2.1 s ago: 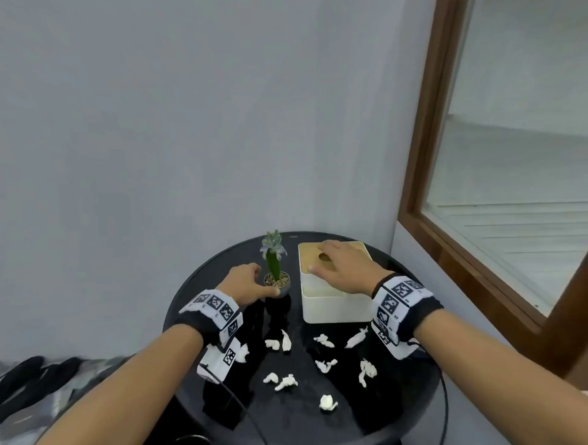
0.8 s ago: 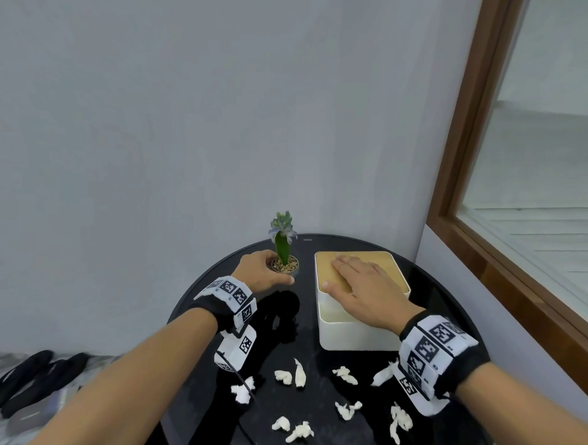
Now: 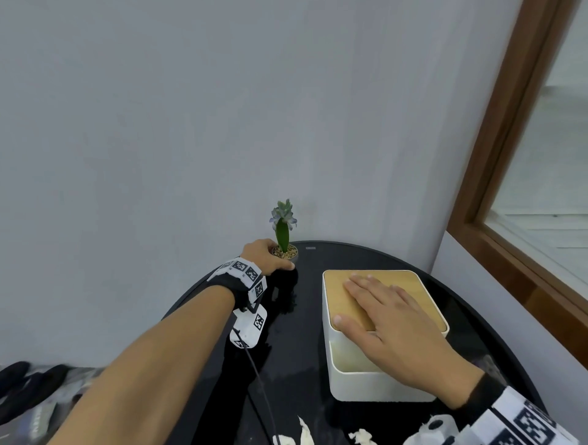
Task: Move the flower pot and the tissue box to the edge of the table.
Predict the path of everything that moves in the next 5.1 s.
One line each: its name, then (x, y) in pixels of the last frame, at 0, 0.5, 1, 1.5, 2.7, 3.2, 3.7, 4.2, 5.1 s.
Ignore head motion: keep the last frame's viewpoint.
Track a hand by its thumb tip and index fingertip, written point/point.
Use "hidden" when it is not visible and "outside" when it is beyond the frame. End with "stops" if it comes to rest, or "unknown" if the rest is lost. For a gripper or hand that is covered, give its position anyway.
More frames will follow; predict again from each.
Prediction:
white tissue box with wooden lid: (381, 335) (381, 335) (381, 335) (381, 335) (380, 336) (368, 305) (350, 264) (342, 251) (344, 252)
left hand: (298, 266)/(283, 253) (293, 262)/(280, 249) (293, 263)/(280, 251) (297, 273)/(272, 257) (367, 382)/(344, 317) (356, 338)/(336, 298) (336, 283)/(326, 254) (328, 267)/(316, 244) (322, 282)/(302, 255)
right hand: (345, 316)/(342, 278) (341, 317)/(341, 277) (342, 316)/(340, 280) (338, 317)/(343, 280) (415, 396)/(427, 320) (394, 348)/(406, 292) (366, 287)/(380, 253) (355, 272)/(369, 240) (371, 289)/(379, 257)

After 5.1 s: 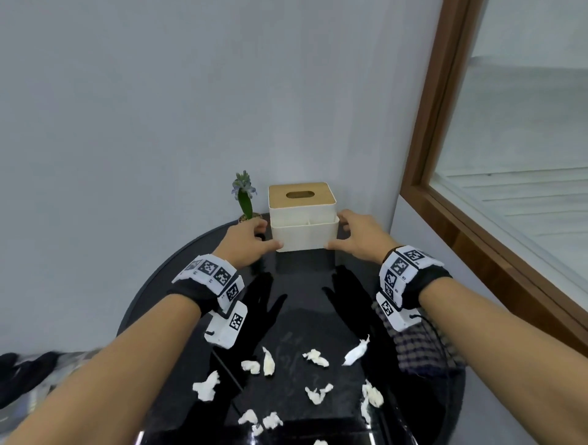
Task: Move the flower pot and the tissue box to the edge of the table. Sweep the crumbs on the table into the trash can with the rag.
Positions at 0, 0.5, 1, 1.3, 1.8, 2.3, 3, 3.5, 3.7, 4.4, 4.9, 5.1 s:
gray checkered rag: (421, 344) (421, 344) (421, 344) (405, 333) (370, 327) (345, 362) (345, 383) (268, 382) (316, 367) (340, 383) (262, 378) (235, 372)
crumpled white paper scrap: (251, 366) (251, 366) (251, 366) (251, 366) (251, 366) (251, 366) (251, 366) (243, 385) (241, 392) (241, 392) (237, 394) (217, 389)
crumpled white paper scrap: (268, 362) (268, 362) (268, 362) (268, 362) (268, 362) (268, 362) (268, 362) (257, 386) (255, 393) (255, 393) hidden hidden
crumpled white paper scrap: (356, 351) (356, 351) (356, 351) (356, 351) (356, 351) (351, 384) (345, 399) hidden hidden hidden hidden hidden
crumpled white paper scrap: (318, 395) (318, 395) (318, 395) (318, 395) (318, 395) (318, 395) (318, 395) (279, 410) (281, 417) (281, 417) hidden hidden
crumpled white paper scrap: (371, 398) (371, 398) (371, 398) (371, 398) (371, 398) (368, 412) hidden hidden hidden hidden hidden hidden
crumpled white paper scrap: (272, 421) (272, 421) (272, 421) (272, 421) (272, 421) (272, 421) (272, 421) (266, 434) (265, 440) (265, 440) hidden hidden
left hand: (283, 243)/(266, 222) (265, 312)/(253, 280) outside/(257, 416) outside/(252, 431) outside/(252, 429) outside/(249, 431) outside/(250, 431) outside/(247, 427) outside/(238, 425) outside/(218, 436) outside/(214, 442) outside/(209, 444)
right hand: (326, 246)/(334, 219) (356, 304)/(358, 281) (392, 372)/(388, 339) (401, 342)/(404, 314) (379, 338)/(370, 319) (364, 362)/(352, 362) (353, 392)/(349, 393) (292, 377)/(284, 386) (344, 358)/(332, 364) (350, 404)/(344, 365) (269, 405)/(280, 376) (241, 393)/(253, 371)

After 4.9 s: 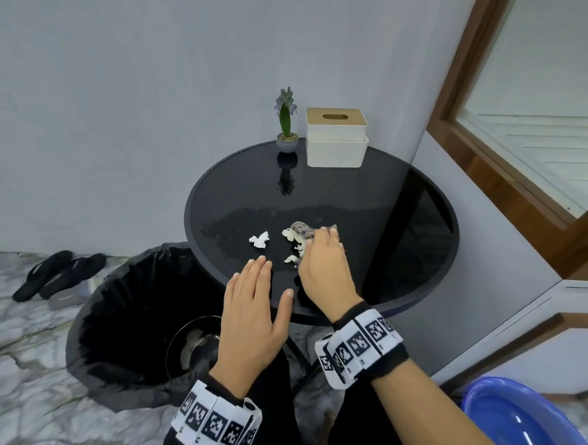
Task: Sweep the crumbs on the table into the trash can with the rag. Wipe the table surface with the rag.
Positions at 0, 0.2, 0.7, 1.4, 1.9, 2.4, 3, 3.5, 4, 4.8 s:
gray checkered rag: (304, 231) (284, 227) (289, 209) (254, 230) (304, 226) (263, 235) (212, 224) (168, 213) (147, 209) (147, 229)
crumpled white paper scrap: (259, 239) (259, 239) (259, 239) (259, 239) (259, 239) (256, 255) (225, 245) hidden hidden hidden
crumpled white paper scrap: (288, 234) (273, 231) hidden hidden hidden hidden hidden hidden hidden hidden
left hand: (288, 292)/(269, 265) (285, 294)/(266, 265) (277, 296)/(254, 264) (266, 294)/(242, 258) (250, 288)/(222, 252) (238, 283)/(215, 247) (199, 265)/(184, 238) (159, 274)/(143, 254) (151, 273)/(135, 256) (166, 278)/(151, 260)
right hand: (307, 250)/(315, 238) (287, 242)/(294, 234) (304, 205)/(297, 214) (263, 226)/(261, 234) (315, 225)/(319, 230) (272, 245)/(273, 241) (222, 241)/(226, 233) (180, 219)/(185, 217) (164, 204)/(164, 208) (164, 224)/(164, 229)

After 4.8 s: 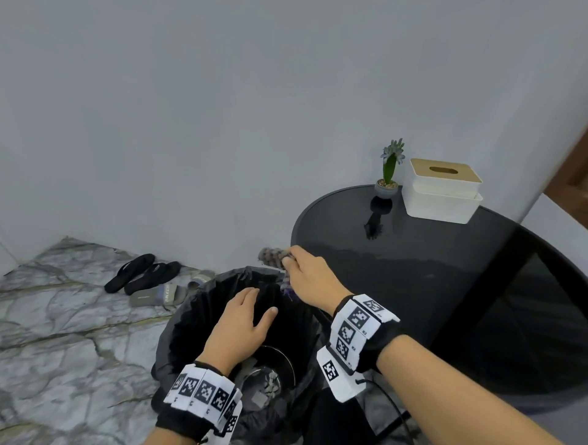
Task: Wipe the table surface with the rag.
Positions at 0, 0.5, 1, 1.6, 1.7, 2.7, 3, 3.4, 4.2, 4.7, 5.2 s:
gray checkered rag: (276, 259) (317, 248) (315, 278) (331, 276) (344, 270) (357, 273) (352, 261) (367, 282) (371, 281) (362, 330) (405, 295)
left hand: (274, 307)/(257, 285) (277, 306)/(259, 285) (281, 301)/(265, 278) (282, 299)/(267, 276) (284, 300)/(268, 277) (322, 291)/(304, 262) (324, 295)/(307, 265) stops
right hand: (288, 256)/(283, 260) (329, 245)/(323, 249) (327, 289)/(317, 274) (334, 291)/(332, 268) (344, 284)/(345, 264) (359, 286)/(358, 267) (353, 275)/(353, 263) (373, 301)/(369, 273) (376, 300)/(374, 273) (381, 352)/(358, 318) (417, 311)/(404, 284)

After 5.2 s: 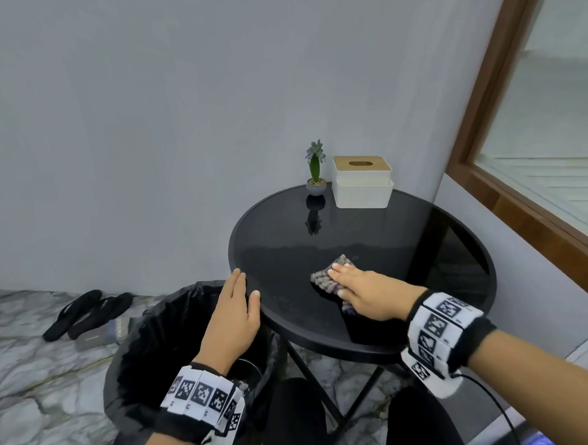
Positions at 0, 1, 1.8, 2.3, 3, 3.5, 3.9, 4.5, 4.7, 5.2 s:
gray checkered rag: (331, 278) (326, 256) (323, 292) (332, 287) (360, 302) (377, 257) (371, 257) (374, 264) (389, 281) (385, 283)
left hand: (256, 291)/(243, 270) (303, 307)/(284, 275) (300, 307)/(283, 277) (297, 308)/(281, 278) (308, 305)/(288, 274) (350, 301)/(333, 272) (351, 305)/(335, 277) stops
right hand: (340, 290)/(330, 269) (335, 271)/(331, 254) (337, 308)/(322, 284) (342, 306)/(330, 280) (373, 316)/(357, 298) (383, 269)/(382, 261) (377, 269)/(371, 254) (379, 276)/(374, 258) (398, 295)/(388, 273) (392, 298)/(383, 276)

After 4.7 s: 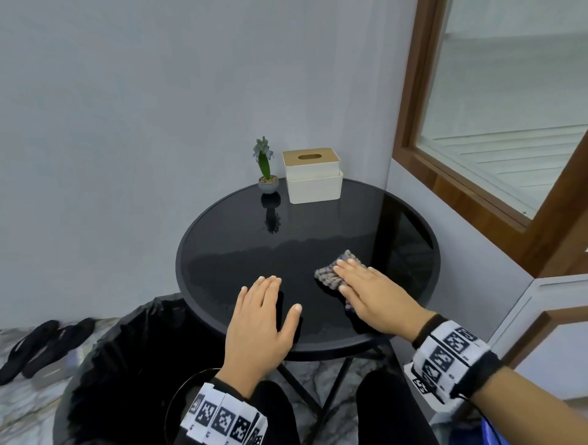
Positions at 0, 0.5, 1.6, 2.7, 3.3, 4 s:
gray checkered rag: (334, 273) (329, 275) (344, 283) (376, 253) (365, 269) (386, 236)
left hand: (296, 306)/(280, 278) (295, 306)/(277, 278) (298, 308)/(279, 281) (334, 301)/(317, 274) (344, 304)/(327, 277) (343, 306)/(321, 278)
right hand: (343, 285)/(334, 264) (336, 290)/(329, 268) (356, 300)/(343, 275) (382, 266)/(377, 245) (376, 284)/(362, 260) (388, 246)/(385, 229)

